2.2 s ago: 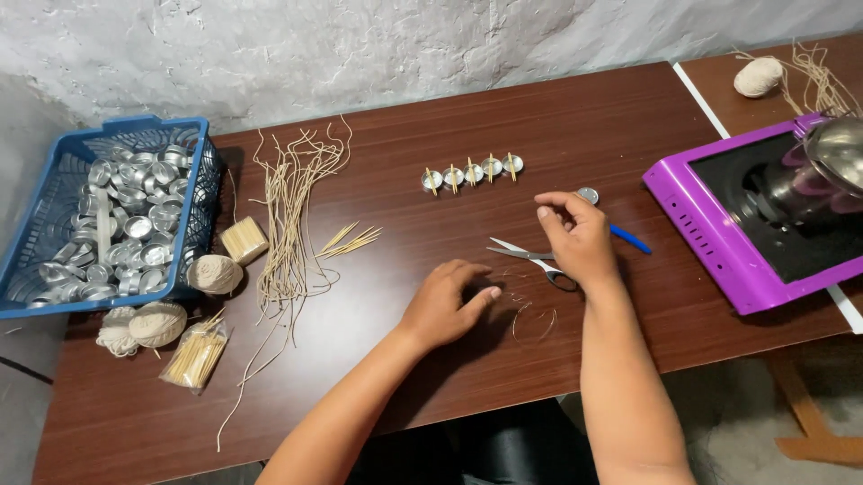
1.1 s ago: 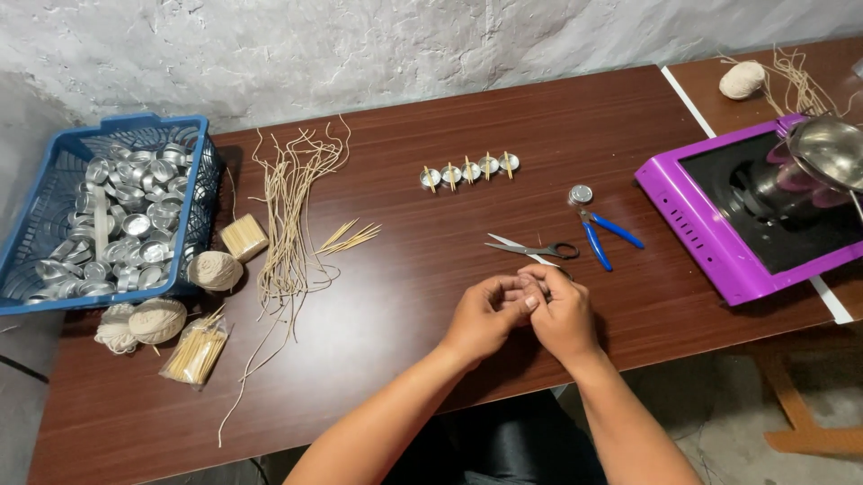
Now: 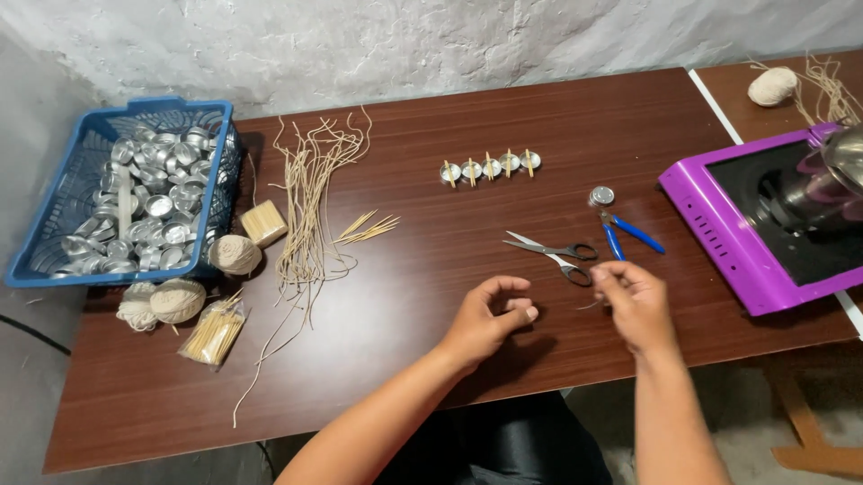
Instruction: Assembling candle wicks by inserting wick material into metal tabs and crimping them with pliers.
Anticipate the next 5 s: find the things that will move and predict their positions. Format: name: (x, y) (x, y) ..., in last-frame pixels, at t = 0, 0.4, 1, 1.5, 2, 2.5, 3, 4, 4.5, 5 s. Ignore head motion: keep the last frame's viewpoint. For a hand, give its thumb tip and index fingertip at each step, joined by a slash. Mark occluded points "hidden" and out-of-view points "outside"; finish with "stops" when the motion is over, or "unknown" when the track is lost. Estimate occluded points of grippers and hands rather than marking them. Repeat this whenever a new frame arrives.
bunch of thin wick trimmings: (595, 299) (660, 274) (654, 270) stops
pair of wooden toothpicks: (357, 224) (357, 224) (357, 224) (353, 227) (349, 222) (334, 195) (433, 270) (439, 284) (446, 286) (449, 280)
left hand: (536, 317)/(527, 288) (481, 335)/(478, 322) (345, 233)/(344, 231) (337, 230)/(337, 229) (333, 226)/(335, 224) (341, 207)/(338, 201) (441, 280)/(440, 273) (444, 293)/(442, 290) stops
right hand: (600, 271)/(596, 269) (668, 260)/(678, 255) (477, 320)/(472, 319) (475, 323)/(473, 322) (475, 323)/(472, 322) (475, 323)/(472, 323) (474, 323)/(472, 323) (473, 323)/(471, 321) (457, 295)/(449, 274) (459, 262)/(450, 263)

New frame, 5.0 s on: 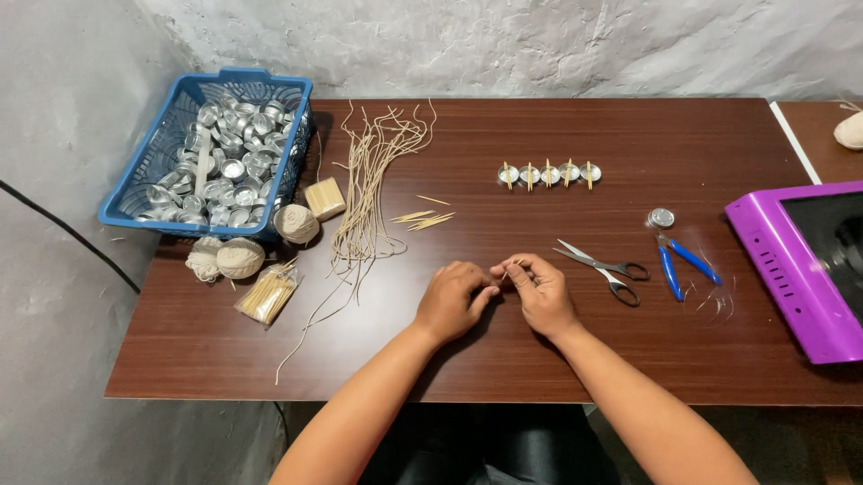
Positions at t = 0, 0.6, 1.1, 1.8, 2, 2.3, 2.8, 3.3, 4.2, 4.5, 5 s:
length of wick string: hidden hidden hidden hidden hidden hidden hidden hidden (334, 288) (460, 307) (490, 330)
left hand: (492, 289)/(491, 287) (499, 296)/(498, 282) (495, 288)/(500, 284) (496, 290)/(497, 292) (496, 292)/(497, 294) (498, 291)/(499, 289) (336, 298)/(333, 289) (319, 323)/(317, 314) (327, 285)/(326, 271) (424, 323)/(422, 310) (442, 340)/(438, 327)
right hand: (510, 262)/(500, 263) (508, 269)/(504, 268) (496, 280)/(492, 277) (494, 277)/(492, 280) (495, 280)/(496, 280) (500, 272)/(496, 276) (503, 281)/(507, 251) (499, 288)/(503, 257) (510, 277)/(512, 260) (495, 309)/(490, 275) (539, 316)/(534, 318)

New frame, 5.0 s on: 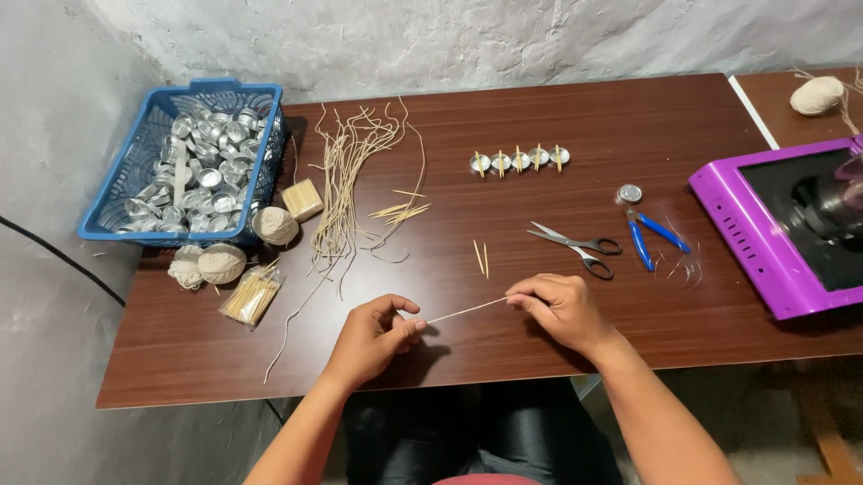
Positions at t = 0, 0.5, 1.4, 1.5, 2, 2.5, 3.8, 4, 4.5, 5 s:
black-handled scissors: (577, 247) (577, 247) (568, 261) (563, 263) (532, 294) (525, 306) (526, 306) (525, 306) (544, 297) (530, 310)
length of wick string: (465, 311) (498, 294) (489, 257) (489, 257) (501, 239) (511, 263) (505, 265) (502, 266) (493, 255) (498, 262)
left hand: (421, 325)/(417, 314) (486, 300)/(484, 303) (471, 265)/(477, 273) (471, 265)/(477, 272) (482, 247)/(490, 257) (496, 267)/(501, 273) (492, 270)/(497, 274) (491, 269)/(496, 273) (482, 261)/(493, 264) (485, 266)/(491, 273)
right hand: (510, 293)/(505, 296) (514, 292)/(510, 292) (586, 285)/(579, 254) (578, 289)/(571, 255) (525, 328)/(523, 295) (514, 330)/(515, 306) (517, 328)/(515, 308) (516, 328)/(515, 308) (555, 305)/(523, 311) (519, 335)/(522, 314)

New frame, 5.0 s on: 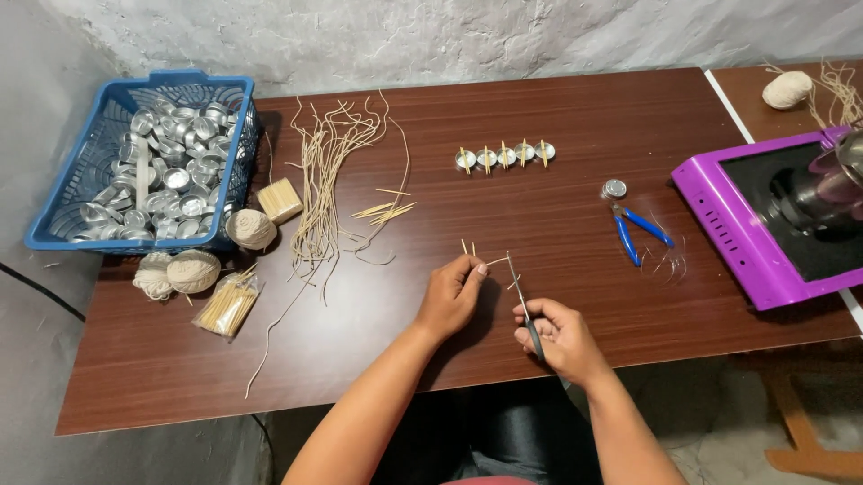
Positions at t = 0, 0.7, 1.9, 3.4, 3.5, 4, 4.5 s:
black-handled scissors: (526, 310) (514, 314) (515, 314) (541, 302) (544, 301) (519, 320) (520, 323)
length of wick string: (494, 263) (498, 269) (498, 271) (462, 248) (460, 247) (489, 269) (496, 276)
left hand: (481, 267)/(487, 274) (488, 272)/(491, 278) (491, 274)/(495, 280) (453, 252)/(468, 250) (448, 256)/(466, 255) (482, 274)/(494, 285) (489, 277)/(494, 290)
right hand: (516, 336)/(516, 313) (510, 342)/(509, 324) (511, 342)/(511, 326) (535, 319)/(525, 310) (541, 317)/(528, 309) (509, 348)/(511, 328) (513, 353)/(511, 336)

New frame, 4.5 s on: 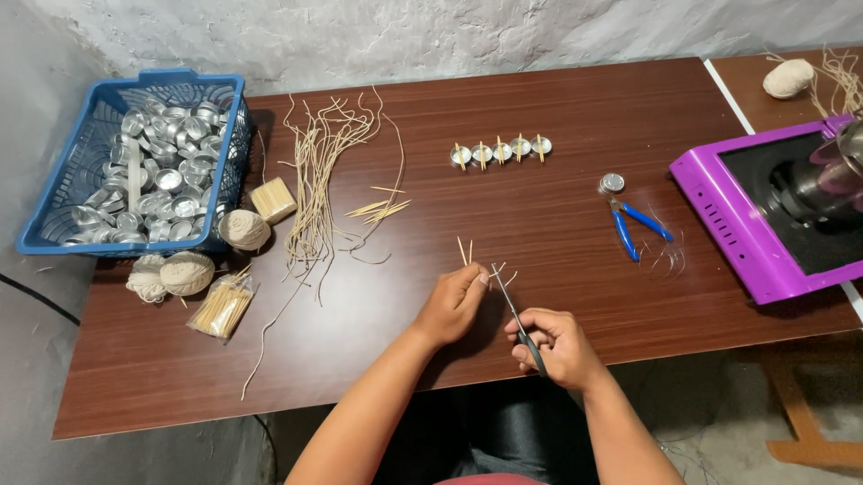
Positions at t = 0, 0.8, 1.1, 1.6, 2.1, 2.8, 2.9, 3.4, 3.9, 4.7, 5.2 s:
black-handled scissors: (518, 321) (516, 314) (514, 313) (512, 312) (523, 312) (514, 318) (514, 317) (517, 311) (523, 308) (548, 300) (515, 321)
length of wick string: (492, 273) (491, 267) (490, 267) (481, 268) (486, 256) (497, 275) (496, 274) (492, 269) (476, 256) (453, 235) (497, 272)
left hand: (485, 275)/(491, 287) (478, 271)/(482, 274) (477, 271)/(479, 273) (475, 271)/(474, 272) (474, 269)/(475, 260) (487, 274)/(486, 272) (488, 274)/(485, 272) (478, 271)/(480, 268) (467, 263)/(470, 257) (437, 244)/(444, 251) (484, 277)/(486, 277)
right hand: (510, 351)/(509, 334) (509, 347)/(509, 330) (505, 344)/(506, 329) (502, 342)/(503, 328) (514, 345)/(512, 326) (504, 348)/(509, 336) (504, 349)/(508, 337) (503, 339)/(505, 329) (506, 321)/(508, 337) (541, 324)/(523, 311) (499, 352)/(502, 338)

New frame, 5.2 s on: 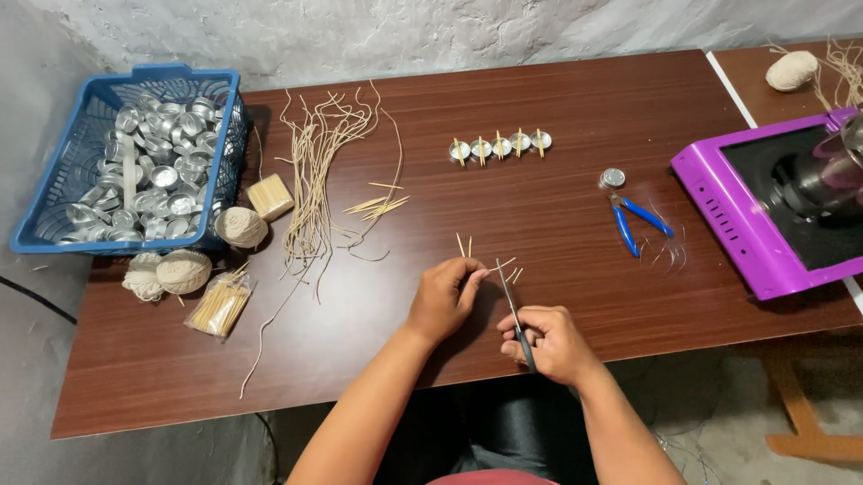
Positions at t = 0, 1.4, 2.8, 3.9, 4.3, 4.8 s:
black-handled scissors: (515, 317) (526, 309) (581, 261) (574, 249) stops
length of wick string: (496, 268) (475, 261) hidden hidden hidden hidden
short cut wick piece: (479, 269) (479, 269) hidden (483, 281) (484, 282) (454, 252)
left hand: (484, 272)/(485, 273) (469, 265)/(473, 261) (497, 296)/(501, 287) (467, 289)/(468, 281) (477, 286)/(472, 285) (445, 258)/(443, 258)
right hand: (499, 348)/(502, 334) (519, 333)/(514, 337) (578, 293)/(603, 289) (584, 274)/(585, 268) (520, 276)/(527, 278) (505, 288)/(512, 287)

